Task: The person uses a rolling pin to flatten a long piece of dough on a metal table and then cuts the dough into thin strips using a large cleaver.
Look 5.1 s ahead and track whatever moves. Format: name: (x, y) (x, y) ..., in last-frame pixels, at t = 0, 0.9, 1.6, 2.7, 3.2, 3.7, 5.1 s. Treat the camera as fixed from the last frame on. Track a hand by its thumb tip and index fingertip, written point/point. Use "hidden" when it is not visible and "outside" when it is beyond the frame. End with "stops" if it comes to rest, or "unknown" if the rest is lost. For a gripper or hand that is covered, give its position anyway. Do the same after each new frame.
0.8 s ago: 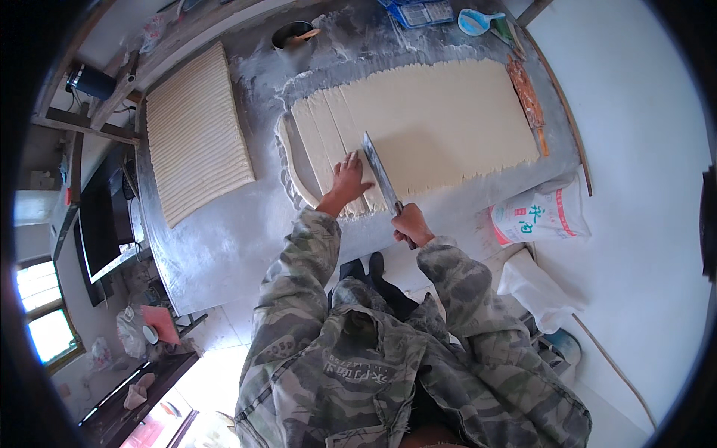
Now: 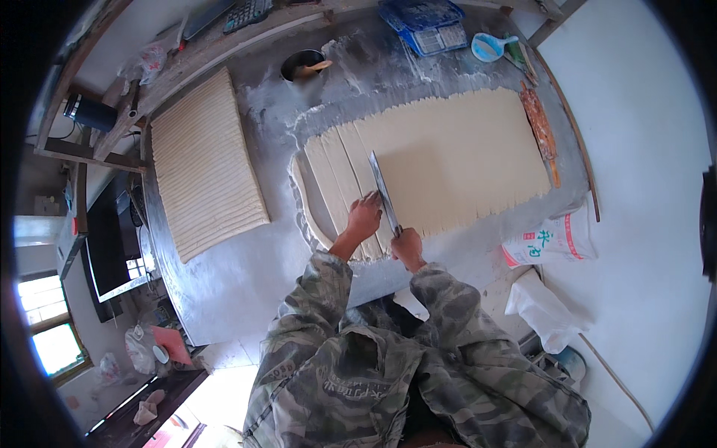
large steel cleaver: (385, 198) (387, 142) (393, 168) (409, 223) (394, 178) (407, 138) (423, 199)
left hand: (377, 213)/(379, 198) (373, 166)/(368, 148) (379, 168)/(369, 137) (408, 198)/(399, 196) (391, 209)/(385, 195) (389, 184)/(386, 164) (408, 223)/(399, 189)
right hand: (394, 238)/(396, 244) (398, 174)/(402, 179) (407, 203)/(408, 207) (422, 258)/(422, 263) (398, 218)/(400, 221) (413, 170)/(415, 175) (434, 235)/(434, 239)

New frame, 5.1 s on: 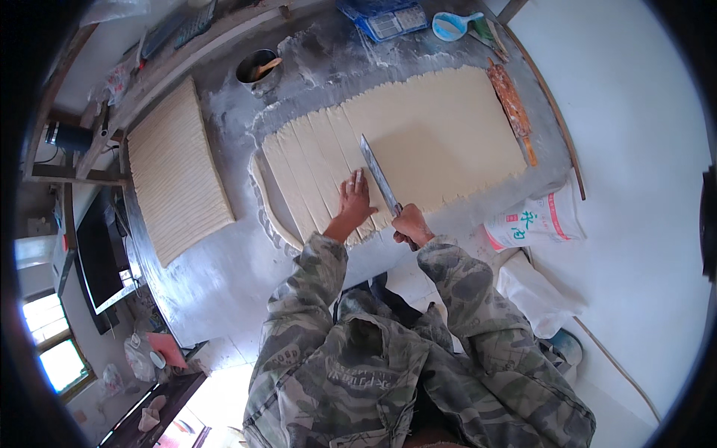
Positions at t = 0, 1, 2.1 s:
large steel cleaver: (383, 185) (372, 177) (374, 116)
left hand: (373, 211)/(361, 176) (365, 187)/(360, 174) (366, 138)/(357, 109)
right hand: (396, 221)/(397, 226) (383, 218)/(384, 222) (389, 146)/(389, 150)

